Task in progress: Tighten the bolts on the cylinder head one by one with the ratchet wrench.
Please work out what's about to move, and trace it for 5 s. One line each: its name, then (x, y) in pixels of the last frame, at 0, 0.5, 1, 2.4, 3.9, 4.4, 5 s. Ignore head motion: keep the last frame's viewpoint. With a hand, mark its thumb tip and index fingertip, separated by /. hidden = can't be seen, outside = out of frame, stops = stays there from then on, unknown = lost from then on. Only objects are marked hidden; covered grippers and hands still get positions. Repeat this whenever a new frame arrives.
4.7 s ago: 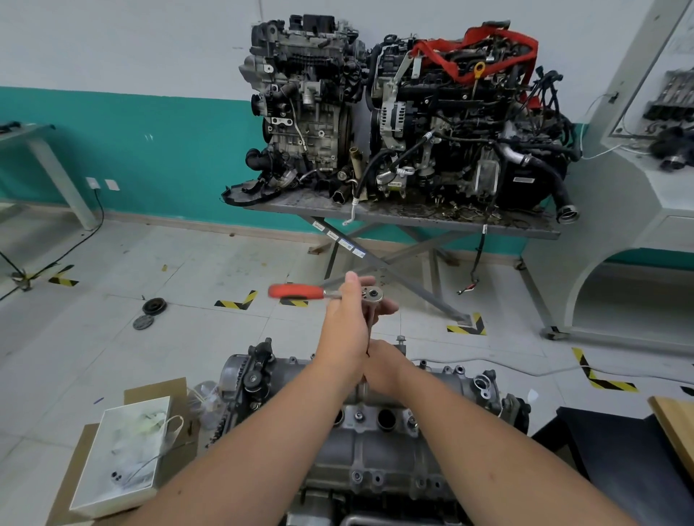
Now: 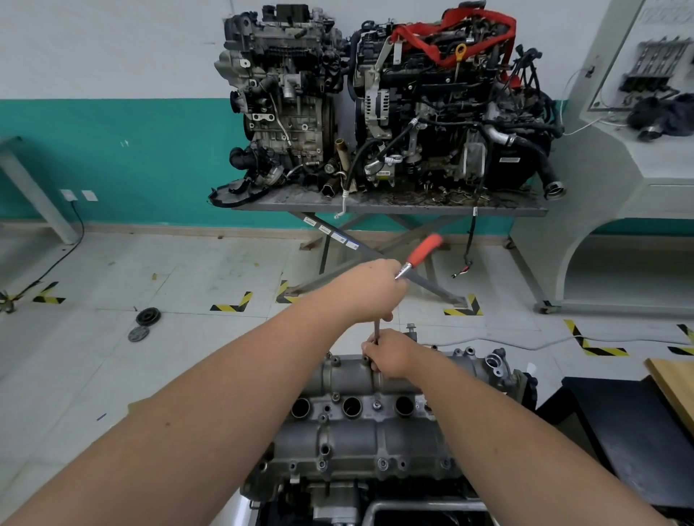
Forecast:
red-handled ratchet wrench with extension: (406, 269) (381, 336) (330, 293) (322, 304) (327, 312) (371, 258) (415, 314)
left hand: (402, 275)/(400, 290) (409, 321)/(405, 298) (362, 268)/(390, 287) (340, 269)/(382, 273) (351, 271)/(389, 283) (377, 277)/(383, 287) (420, 303)/(384, 303)

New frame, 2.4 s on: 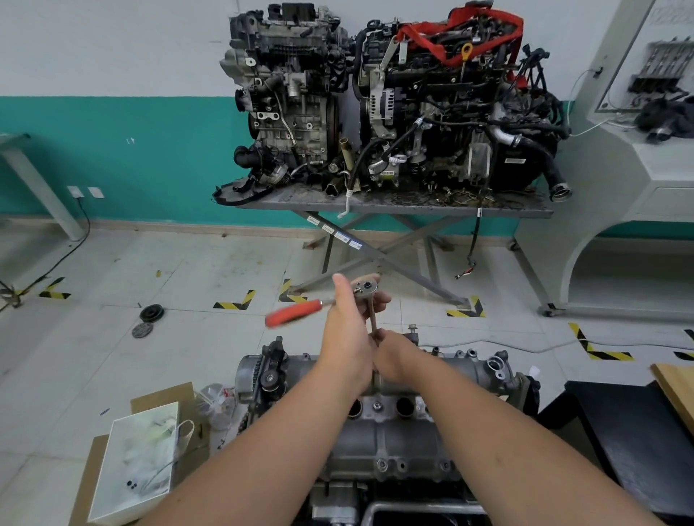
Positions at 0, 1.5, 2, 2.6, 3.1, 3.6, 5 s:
red-handled ratchet wrench with extension: (323, 304) (329, 311) (373, 258) (416, 315) (355, 317) (348, 262) (338, 295)
left hand: (341, 269)/(384, 273) (353, 271)/(390, 284) (379, 277)/(385, 288) (421, 304)/(386, 303) (377, 277)/(395, 270) (363, 258)/(372, 276) (368, 275)/(397, 271)

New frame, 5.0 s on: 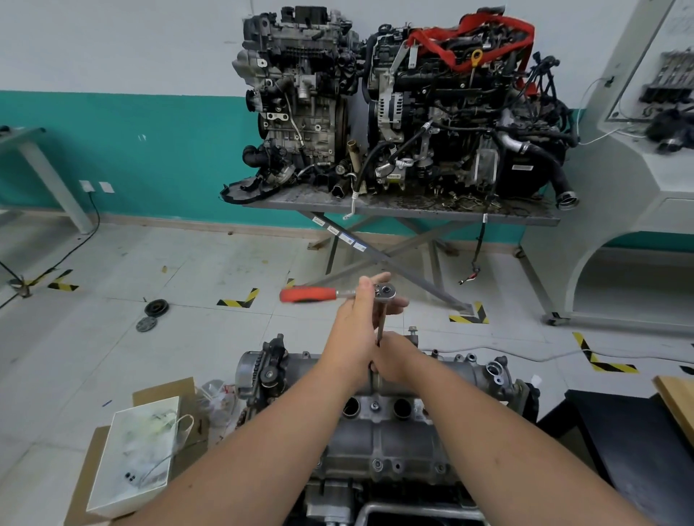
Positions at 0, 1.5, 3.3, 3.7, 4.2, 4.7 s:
red-handled ratchet wrench with extension: (339, 294) (340, 304) (336, 275) (364, 263) (427, 313) (341, 305)
left hand: (369, 275)/(398, 272) (367, 267)/(401, 275) (358, 260)/(386, 260) (378, 269)/(385, 276) (425, 303)/(392, 305) (369, 266)/(406, 277)

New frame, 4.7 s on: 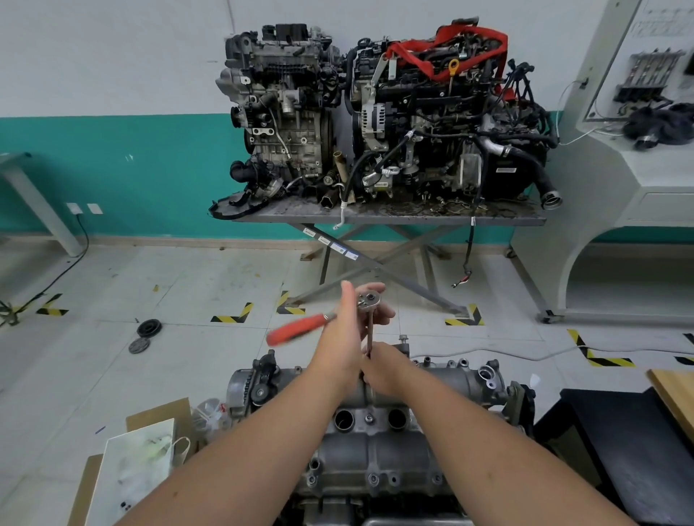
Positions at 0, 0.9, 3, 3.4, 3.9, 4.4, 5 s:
red-handled ratchet wrench with extension: (329, 318) (381, 271) (320, 321) (347, 277) (413, 328) (328, 319) (400, 285)
left hand: (353, 278)/(391, 287) (377, 287)/(382, 301) (336, 282)/(368, 281) (365, 278)/(374, 290) (415, 315)/(382, 320) (348, 283)/(386, 286) (396, 291)/(387, 306)

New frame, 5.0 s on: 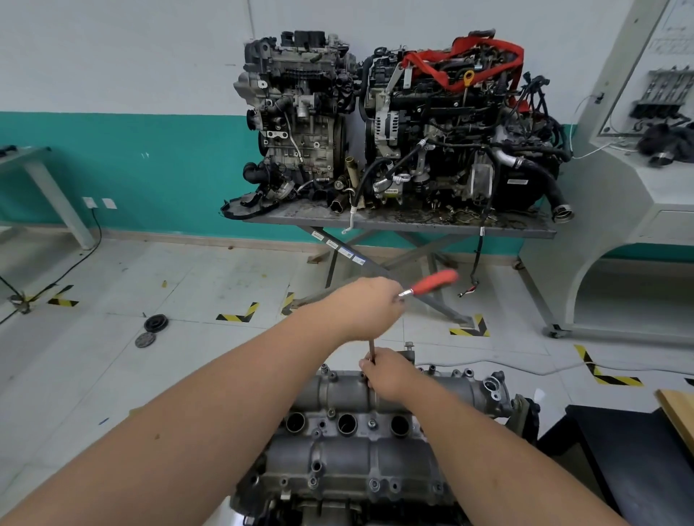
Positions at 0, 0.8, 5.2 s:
red-handled ratchet wrench with extension: (409, 292) (351, 324) (329, 299)
left hand: (405, 297)/(395, 312) (371, 283)/(379, 273) (351, 284)/(375, 289)

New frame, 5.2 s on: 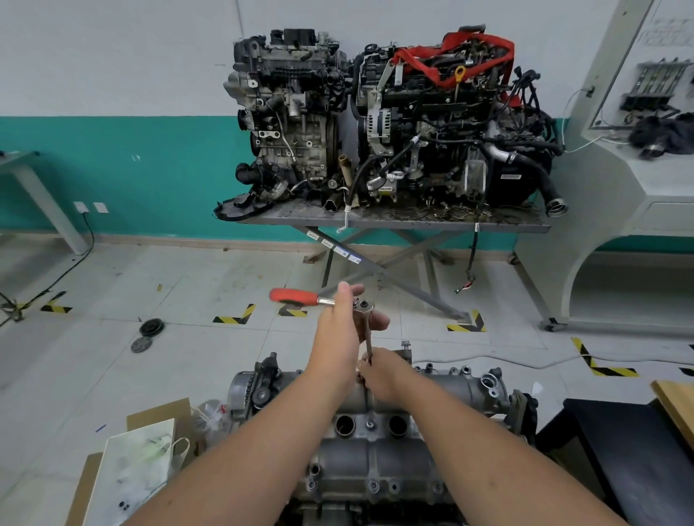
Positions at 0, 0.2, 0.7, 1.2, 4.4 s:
red-handled ratchet wrench with extension: (323, 300) (353, 278) (420, 315) (361, 346) (325, 305)
left hand: (345, 284)/(369, 289) (365, 276)/(372, 287) (411, 316)/(391, 322) (373, 301)/(379, 284) (347, 281)/(387, 295)

